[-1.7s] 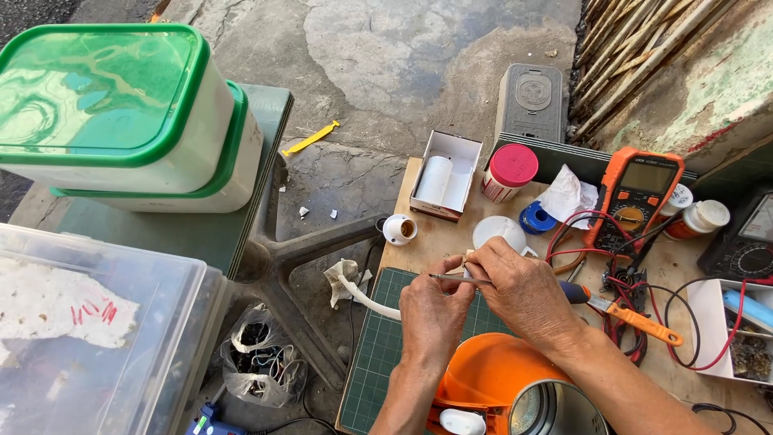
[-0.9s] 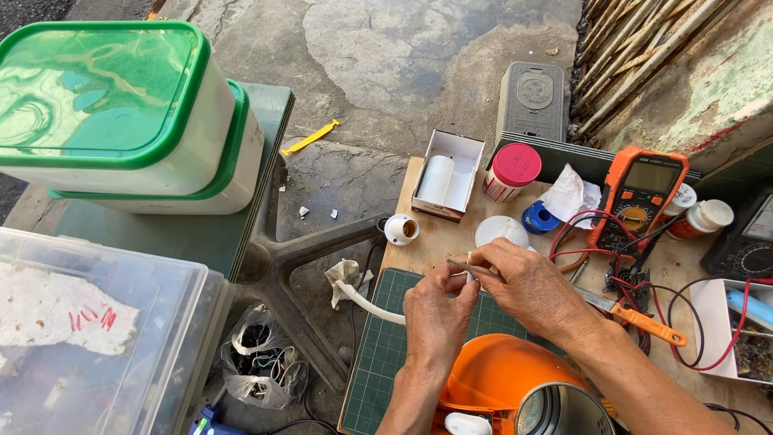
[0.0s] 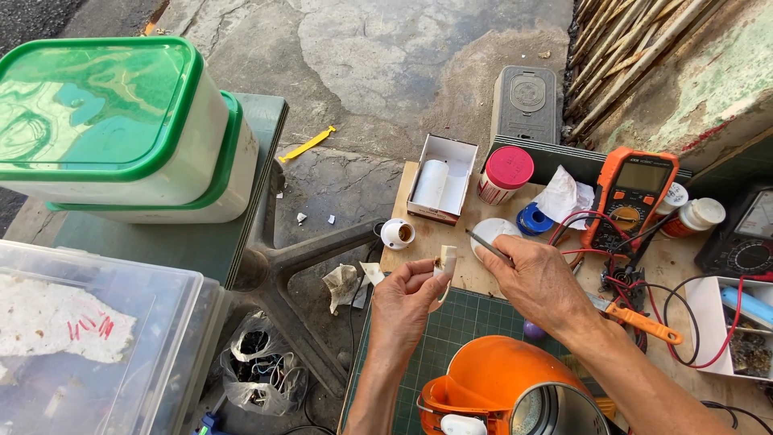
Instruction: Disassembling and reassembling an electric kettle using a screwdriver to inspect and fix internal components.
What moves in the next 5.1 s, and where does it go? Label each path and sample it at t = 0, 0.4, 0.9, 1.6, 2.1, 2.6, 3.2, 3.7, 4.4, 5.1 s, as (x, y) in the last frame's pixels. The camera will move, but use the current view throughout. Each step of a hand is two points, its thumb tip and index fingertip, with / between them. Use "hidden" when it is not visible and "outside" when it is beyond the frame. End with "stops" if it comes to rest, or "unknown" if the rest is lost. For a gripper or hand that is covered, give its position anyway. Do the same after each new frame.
curved white plastic handle cover: (444, 273) (464, 293) (382, 268) (355, 317) (370, 156) (340, 67) (443, 124) (449, 146) (367, 131) (426, 165)
screwdriver with orange and dark handle: (505, 259) (514, 253) (524, 282) (517, 293) (564, 307) (561, 309) (563, 304) (560, 308) (557, 309) (568, 319)
left hand: (448, 270)/(442, 263) (461, 282)/(454, 266) (396, 299)/(377, 262) (398, 324)/(381, 321) (410, 170)/(383, 170) (356, 84)/(348, 89) (453, 107)/(446, 107) (455, 148)/(447, 153) (375, 163)/(376, 158) (418, 182)/(420, 186)
right hand: (479, 251)/(510, 274) (472, 252)/(463, 268) (480, 299)/(478, 308) (502, 293)/(536, 314) (561, 315)/(568, 332) (560, 317)/(571, 325) (554, 305)/(566, 316) (547, 309)/(565, 316) (547, 312)/(565, 320) (566, 327)/(578, 328)

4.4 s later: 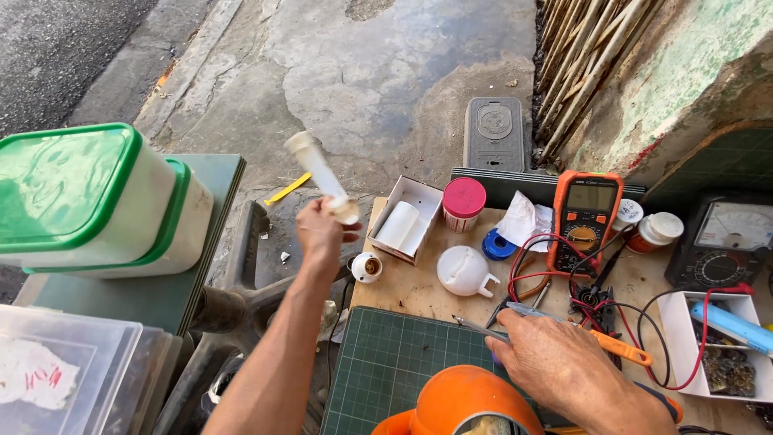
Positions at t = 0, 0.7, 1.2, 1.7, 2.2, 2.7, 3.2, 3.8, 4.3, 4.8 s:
orange electric kettle: (471, 406) (471, 406) (471, 406) (471, 406) (471, 406) (471, 406) (471, 406) outside outside outside
curved white plastic handle cover: (324, 176) (378, 204) (392, 206) (425, 210) stops
screwdriver with orange and dark handle: (501, 337) (511, 347) (515, 349) (513, 347) (511, 349) (510, 382) outside outside outside outside
left hand: (331, 206)/(335, 200) (369, 221)/(373, 224) (379, 217)/(382, 219) (416, 221)/(403, 225) (368, 243)/(368, 272) (309, 177)/(275, 137) (362, 255)/(350, 285) outside outside outside
right hand: (490, 341)/(512, 348) (507, 355)/(523, 356) (506, 352)/(527, 359) (498, 347)/(522, 351) (499, 355)/(521, 359) (506, 395)/(527, 396) outside outside outside outside

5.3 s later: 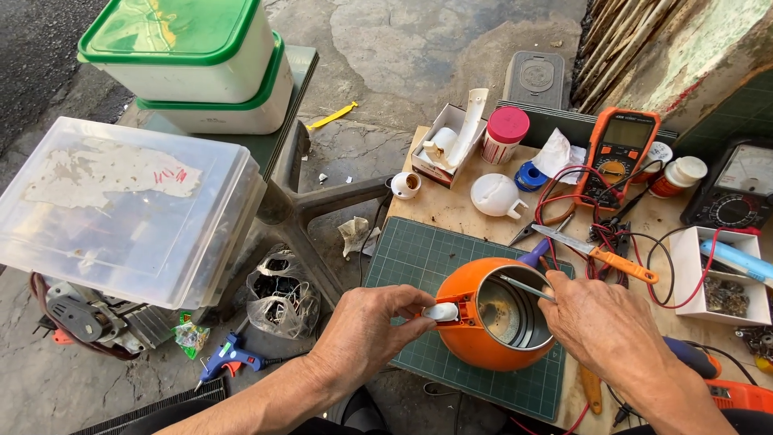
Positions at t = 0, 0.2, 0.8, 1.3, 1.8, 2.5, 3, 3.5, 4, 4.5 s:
orange electric kettle: (493, 314) (493, 314) (493, 314) (493, 314) (493, 314) (495, 335) (480, 350) (456, 328) (451, 318) (450, 323)
screwdriver with orange and dark handle: (547, 296) (545, 298) (544, 295) (547, 296) (567, 286) (632, 272) outside (604, 407) (605, 387) (572, 363)
small white switch button: (442, 312) (442, 314) (429, 267) (438, 238) (394, 260) stops
left hand: (432, 326)/(436, 310) (430, 325)/(437, 315) (422, 278)/(424, 269) (430, 227)/(439, 236) (402, 292)/(442, 295) (450, 293)/(475, 330) (395, 278)/(438, 279) (368, 278)/(405, 270) (363, 288)/(404, 278) (408, 296)/(417, 281)
right hand: (547, 299)/(557, 295) (549, 299)/(557, 291) (548, 296)/(556, 293) (546, 298)/(551, 280) (551, 284)/(561, 296) (599, 269)/(616, 305) (600, 347)/(559, 354) (576, 408)/(570, 385) (600, 406)/(605, 365) (579, 376)/(573, 354)

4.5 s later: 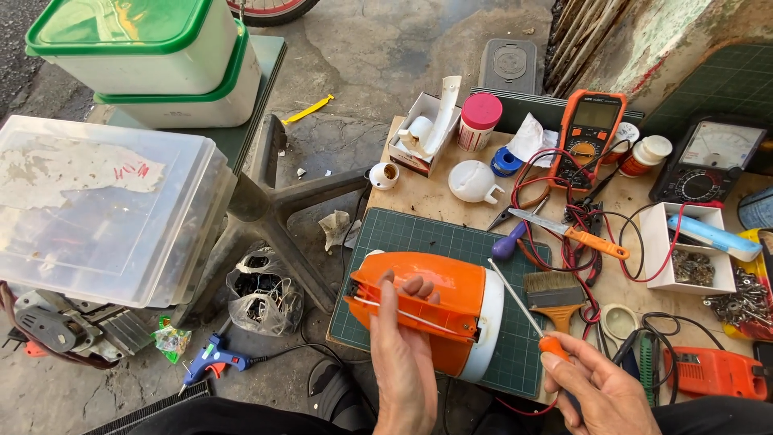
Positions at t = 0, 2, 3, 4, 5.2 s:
orange electric kettle: (425, 312) (432, 306) (472, 309) (488, 258) (487, 269)
screwdriver with orange and dark handle: (547, 343) (364, 149) (500, 212) (596, 200) (587, 222)
left hand: (380, 286)/(391, 272) (417, 329)/(387, 312) (385, 293)/(422, 290) (499, 310)/(430, 220) (492, 324)/(423, 236)
right hand: (553, 355)/(548, 335) (369, 163)/(373, 162) (503, 225)/(490, 246) (640, 202)/(640, 176) (632, 191)/(657, 204)

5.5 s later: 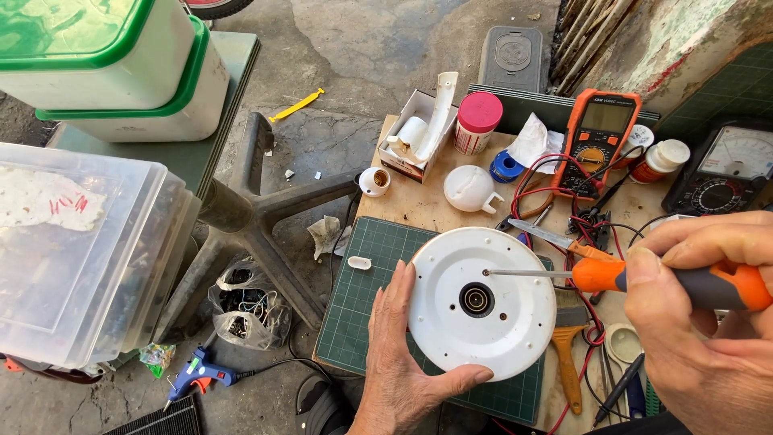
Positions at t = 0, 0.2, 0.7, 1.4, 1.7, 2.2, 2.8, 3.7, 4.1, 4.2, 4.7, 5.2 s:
orange electric kettle: (481, 304) (480, 303) (479, 296) (476, 290) (475, 290) (476, 287) (477, 291) (490, 308) stops
screwdriver with orange and dark handle: (594, 275) (591, 275) (581, 255) (537, 234) (532, 239) (524, 241) (516, 244) (515, 237) (532, 246) (524, 244) (528, 248) (538, 233)
left hand: (485, 375)/(407, 269) (484, 373)/(407, 268) (484, 364)/(408, 261) (483, 355)/(411, 253) (482, 356)/(409, 253) (483, 353)/(408, 252) (484, 356)/(411, 253) (504, 257)/(490, 274) (521, 257)/(491, 262) (521, 257)/(492, 254) (528, 253)/(492, 247) (514, 256)/(505, 248)
right hand: (643, 247)/(680, 263) (641, 250)/(677, 266) (616, 222)/(651, 223) (526, 186)/(592, 191) (532, 202)/(573, 204) (520, 208)/(558, 212) (545, 251)/(500, 229) (530, 234)/(495, 215) (509, 205)/(540, 192) (528, 219)/(515, 186) (516, 189)/(512, 182) (548, 201)/(525, 180)

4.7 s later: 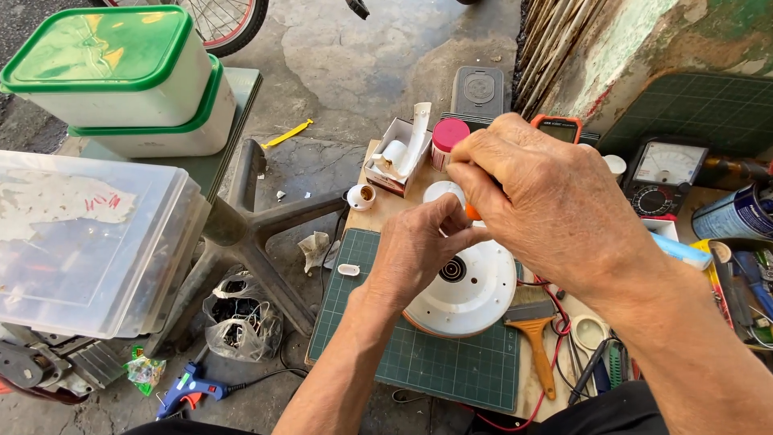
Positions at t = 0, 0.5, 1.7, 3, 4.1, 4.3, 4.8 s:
screwdriver with orange and dark handle: (475, 210) (480, 197) (520, 238) (493, 265) (511, 261) (506, 262) (500, 261)
left hand: (486, 233)/(457, 231) (474, 236)/(468, 231) (445, 246)/(439, 250) (456, 244)/(452, 243) (380, 236)/(383, 236) (379, 228)/(386, 235) (475, 273)/(494, 247)
right hand: (462, 166)/(460, 163) (484, 173)/(468, 159) (535, 215)/(549, 196) (492, 275)/(498, 255) (501, 237)/(539, 236) (523, 269)/(513, 244) (522, 263)/(505, 263)

